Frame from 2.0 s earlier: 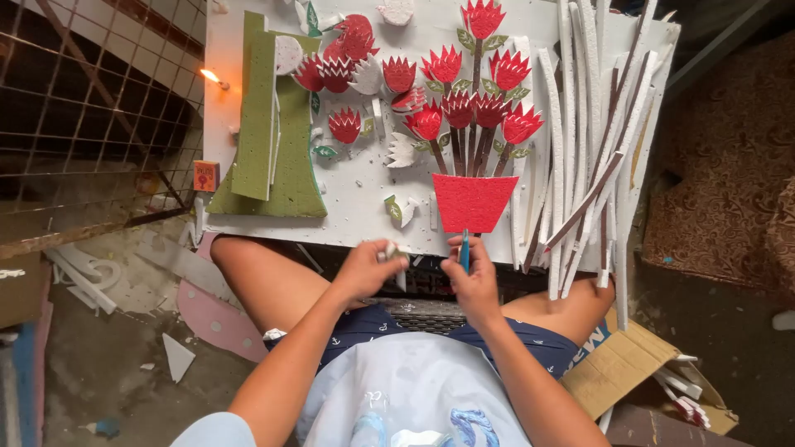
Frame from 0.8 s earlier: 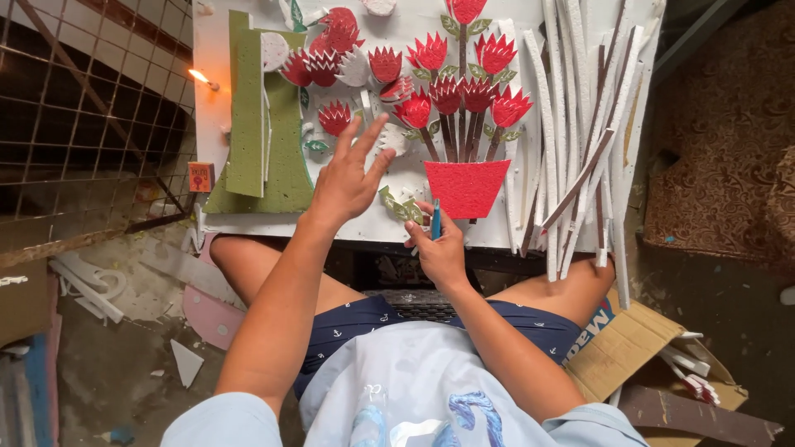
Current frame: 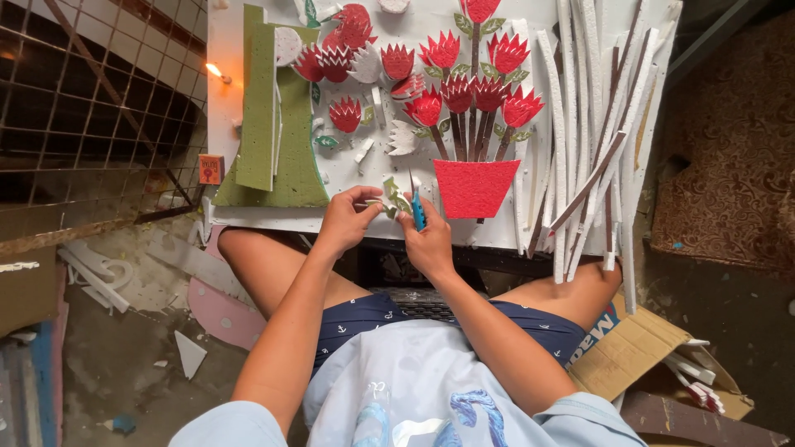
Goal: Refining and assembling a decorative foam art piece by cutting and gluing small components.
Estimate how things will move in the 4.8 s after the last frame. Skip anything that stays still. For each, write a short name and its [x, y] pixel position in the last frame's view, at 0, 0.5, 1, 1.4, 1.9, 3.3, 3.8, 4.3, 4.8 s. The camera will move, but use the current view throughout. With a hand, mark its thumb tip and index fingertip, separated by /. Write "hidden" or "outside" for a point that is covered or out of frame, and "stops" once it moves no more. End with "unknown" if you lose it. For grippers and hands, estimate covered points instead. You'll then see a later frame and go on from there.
blue utility knife: [417, 210] [416, 219] [409, 232] [403, 228] [399, 228] [435, 264] [380, 214] [418, 240] [409, 223]
small green foam leaf: [376, 202] [375, 211] [382, 200] [382, 197] [382, 198] [371, 202] [341, 211] [379, 206] [380, 204]
left hand: [381, 207]/[381, 192] [372, 214]/[370, 199] [375, 206]/[377, 199] [375, 206]/[380, 201] [376, 207]/[380, 202] [373, 208]/[371, 191] [354, 209]/[339, 204] [369, 199]/[368, 194] [374, 203]/[367, 190]
right hand: [402, 215]/[407, 195] [409, 233]/[417, 203] [402, 242]/[403, 221] [402, 241]/[399, 213] [399, 242]/[395, 216] [427, 275]/[427, 254] [383, 225]/[376, 209] [417, 257]/[414, 231] [407, 233]/[400, 205]

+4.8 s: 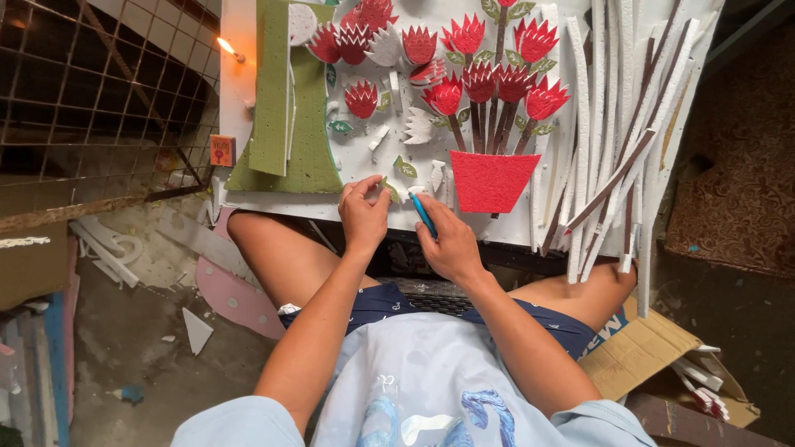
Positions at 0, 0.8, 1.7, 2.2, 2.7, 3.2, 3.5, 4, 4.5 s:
blue utility knife: [422, 214] [419, 221] [413, 212] [411, 210] [409, 212] [411, 216] [410, 221] [441, 253] [428, 192]
left hand: [386, 191]/[380, 177] [390, 192]/[379, 177] [391, 191]/[381, 179] [390, 191]/[379, 179] [390, 190]/[379, 181] [389, 190]/[378, 181] [389, 190]/[379, 181] [389, 191]/[380, 181] [397, 203]/[389, 188]
right hand: [419, 224]/[414, 195] [420, 234]/[414, 204] [420, 232]/[413, 204] [417, 230]/[413, 204] [416, 233]/[412, 204] [414, 236]/[411, 207] [414, 240]/[413, 211] [437, 265]/[437, 234] [410, 207]/[418, 188]

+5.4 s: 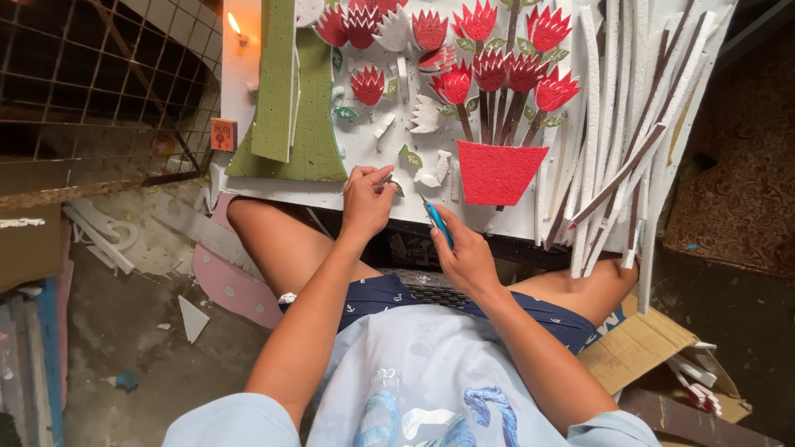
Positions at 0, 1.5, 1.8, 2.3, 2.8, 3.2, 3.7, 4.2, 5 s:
blue utility knife: [437, 222] [420, 210] [419, 208] [419, 207] [419, 210] [431, 233] [443, 252] [463, 259] [412, 200]
small green foam leaf: [394, 186] [397, 187] [396, 186] [396, 187] [395, 186] [396, 187] [406, 204] [390, 188] [385, 174]
left hand: [393, 186]/[391, 167] [395, 180]/[392, 165] [394, 181]/[391, 165] [395, 181]/[392, 166] [394, 180]/[391, 165] [394, 182]/[390, 167] [397, 205]/[399, 188] [387, 198]/[378, 191] [386, 187]/[382, 172]
right hand: [435, 230]/[434, 209] [425, 226]/[422, 204] [423, 224]/[421, 202] [423, 221]/[419, 199] [424, 226]/[419, 203] [436, 246]/[429, 225] [442, 259]/[436, 246] [466, 273]/[458, 256] [414, 216]/[411, 189]

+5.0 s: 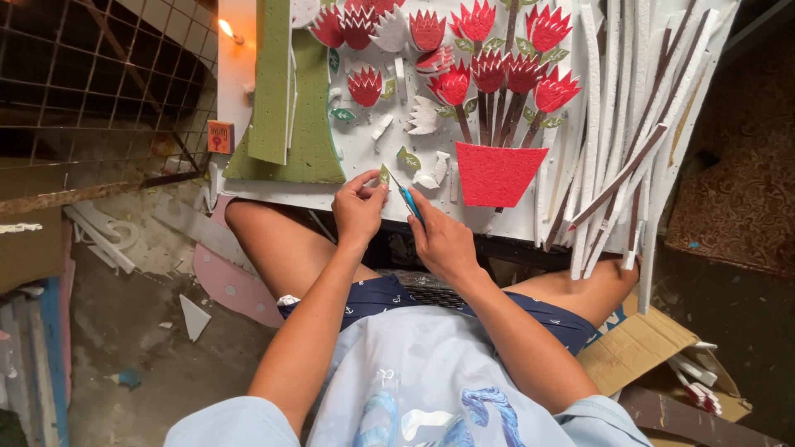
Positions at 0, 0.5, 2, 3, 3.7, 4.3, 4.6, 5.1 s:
blue utility knife: [410, 202] [406, 197] [401, 192] [399, 196] [438, 247] [439, 191] [488, 193] [530, 219]
small green foam leaf: [384, 175] [384, 173] [386, 171] [386, 171] [381, 181] [413, 204] [435, 173] [471, 99]
left hand: [384, 189]/[380, 173] [379, 182]/[378, 168] [382, 175]/[381, 164] [383, 174]/[380, 164] [378, 178]/[376, 170] [413, 201]/[407, 182] [439, 176]/[429, 162] [472, 106]/[467, 93]
right hand: [412, 218]/[410, 191] [411, 215]/[409, 188] [407, 214]/[407, 184] [402, 216]/[405, 189] [436, 261]/[434, 245] [421, 209]/[431, 193] [467, 203]/[478, 190] [512, 228]/[522, 215]

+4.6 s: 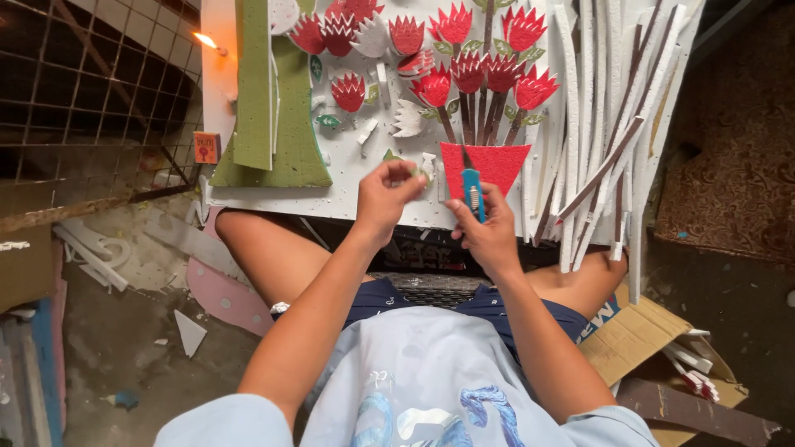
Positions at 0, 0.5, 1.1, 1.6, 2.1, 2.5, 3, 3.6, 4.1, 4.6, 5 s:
blue utility knife: [472, 191] [515, 215] [437, 226] [415, 227] [409, 220] [399, 218] [396, 214] [395, 210] [399, 215] [420, 209] [414, 211]
small green foam leaf: [420, 175] [452, 101] [371, 192] [370, 197] [373, 194] [373, 195] [377, 190] [379, 197] [380, 197] [373, 194] [375, 185]
left hand: [424, 178]/[414, 164] [453, 108]/[447, 96] [371, 195]/[364, 185] [370, 201]/[367, 182] [377, 196]/[374, 187] [380, 195]/[376, 186] [378, 189]/[375, 185] [377, 189]/[377, 184] [377, 189]/[377, 184] [376, 202]/[372, 182] [369, 195]/[375, 191]
right hand: [453, 203]/[463, 190] [498, 225]/[507, 212] [436, 240]/[434, 218] [419, 245]/[416, 216] [411, 238]/[411, 208] [402, 237]/[402, 206] [401, 237]/[399, 206] [401, 235]/[399, 201] [403, 237]/[401, 204] [413, 225]/[409, 198] [414, 224]/[410, 201]

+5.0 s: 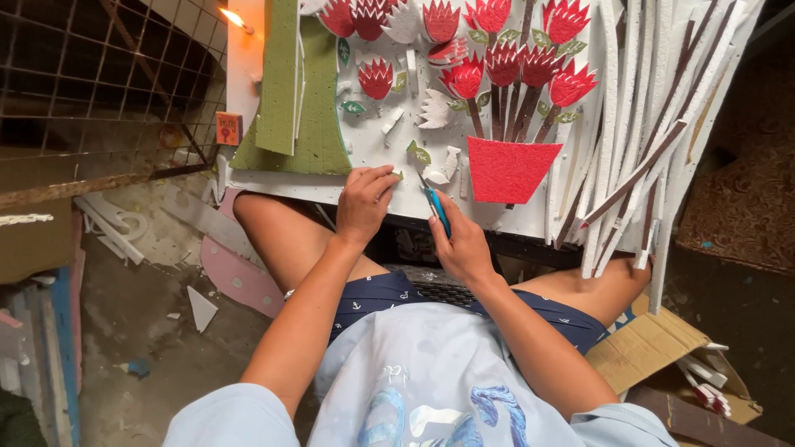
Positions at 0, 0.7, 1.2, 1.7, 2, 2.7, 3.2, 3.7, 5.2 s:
blue utility knife: [436, 205] [421, 204] [418, 200] [422, 206] [444, 237] [459, 247] [459, 248] [417, 191] [422, 172]
small green foam leaf: [396, 175] [397, 174] [397, 174] [400, 174] [416, 151] [492, 92] [496, 93] [390, 150] [384, 161]
left hand: [389, 186]/[396, 181] [391, 182]/[399, 180] [395, 179]/[398, 183] [391, 179]/[398, 179] [415, 156]/[421, 147] [479, 98]/[496, 80] [484, 100]/[500, 80] [393, 154]/[390, 135] [388, 166]/[382, 153]
right hand: [436, 219]/[433, 194] [425, 227]/[423, 194] [424, 225]/[423, 191] [429, 233]/[428, 199] [449, 254]/[445, 222] [463, 262]/[463, 230] [460, 262]/[460, 231] [430, 215]/[428, 185] [590, 165]/[598, 175]

